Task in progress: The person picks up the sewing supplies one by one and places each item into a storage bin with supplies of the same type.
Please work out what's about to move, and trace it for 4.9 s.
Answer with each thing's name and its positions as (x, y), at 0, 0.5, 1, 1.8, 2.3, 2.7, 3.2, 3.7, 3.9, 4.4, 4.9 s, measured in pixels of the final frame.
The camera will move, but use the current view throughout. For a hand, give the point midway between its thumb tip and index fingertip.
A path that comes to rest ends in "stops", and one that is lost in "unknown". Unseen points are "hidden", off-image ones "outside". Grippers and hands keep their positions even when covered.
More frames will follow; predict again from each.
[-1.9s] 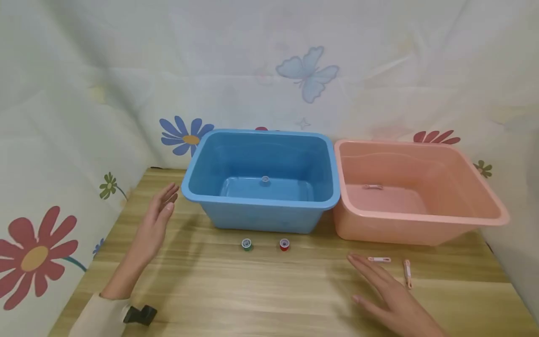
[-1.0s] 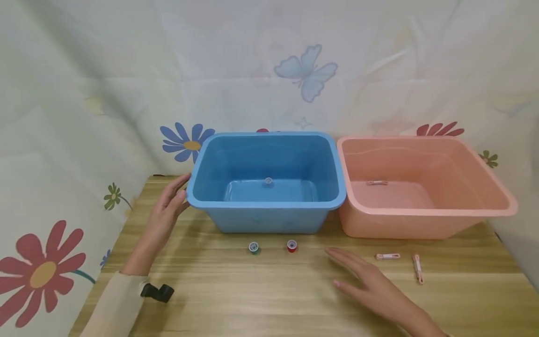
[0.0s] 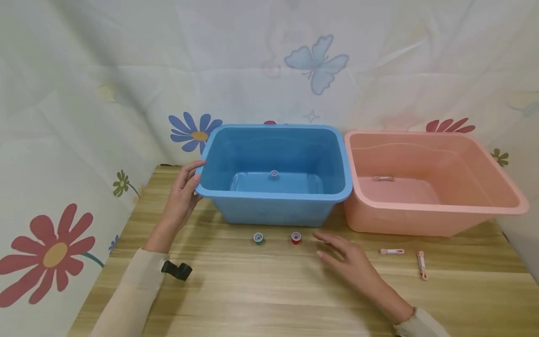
red thread spool: (296, 238) (296, 238) (296, 237) (293, 241) (291, 241) (288, 240) (281, 239) (283, 229) (283, 226) (290, 212) (300, 191)
right hand: (309, 240) (296, 235) (290, 235) (287, 239) (284, 240) (282, 238) (275, 236) (278, 227) (278, 224) (284, 211) (296, 193)

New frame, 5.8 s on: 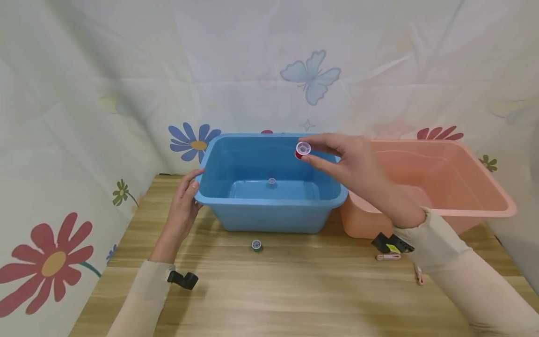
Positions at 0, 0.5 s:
red thread spool: (302, 151) (297, 127)
right hand: (297, 153) (292, 127)

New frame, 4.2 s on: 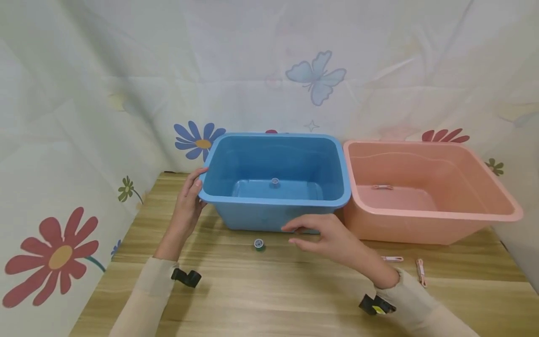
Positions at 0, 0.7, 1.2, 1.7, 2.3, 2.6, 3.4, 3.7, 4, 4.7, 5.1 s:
right hand: (281, 234) (270, 244) (260, 240) (256, 240) (251, 245) (254, 242) (257, 244) (256, 245) (255, 243) (250, 239) (249, 237)

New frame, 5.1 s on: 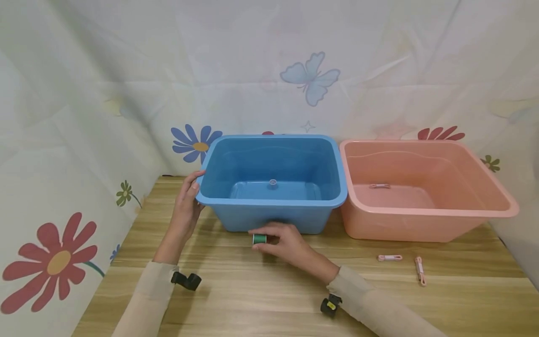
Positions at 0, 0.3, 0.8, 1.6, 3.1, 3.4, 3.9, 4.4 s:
green thread spool: (259, 239) (260, 238) (268, 231) (290, 226) (300, 180) (301, 169) (291, 144) (288, 136)
right hand: (247, 238) (247, 237) (257, 231) (277, 224) (287, 185) (289, 175) (278, 149) (275, 140)

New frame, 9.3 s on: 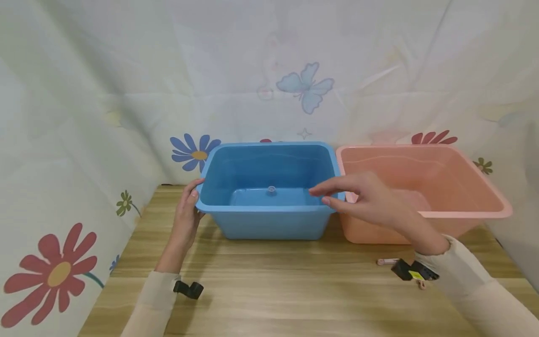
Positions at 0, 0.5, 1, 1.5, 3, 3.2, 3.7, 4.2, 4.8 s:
pink seam ripper: (420, 281) (420, 281) (420, 281) (420, 281) (416, 268) stops
right hand: (312, 198) (345, 237) (392, 252) (413, 258) (408, 266) (407, 266) (405, 267) (404, 265) (404, 261)

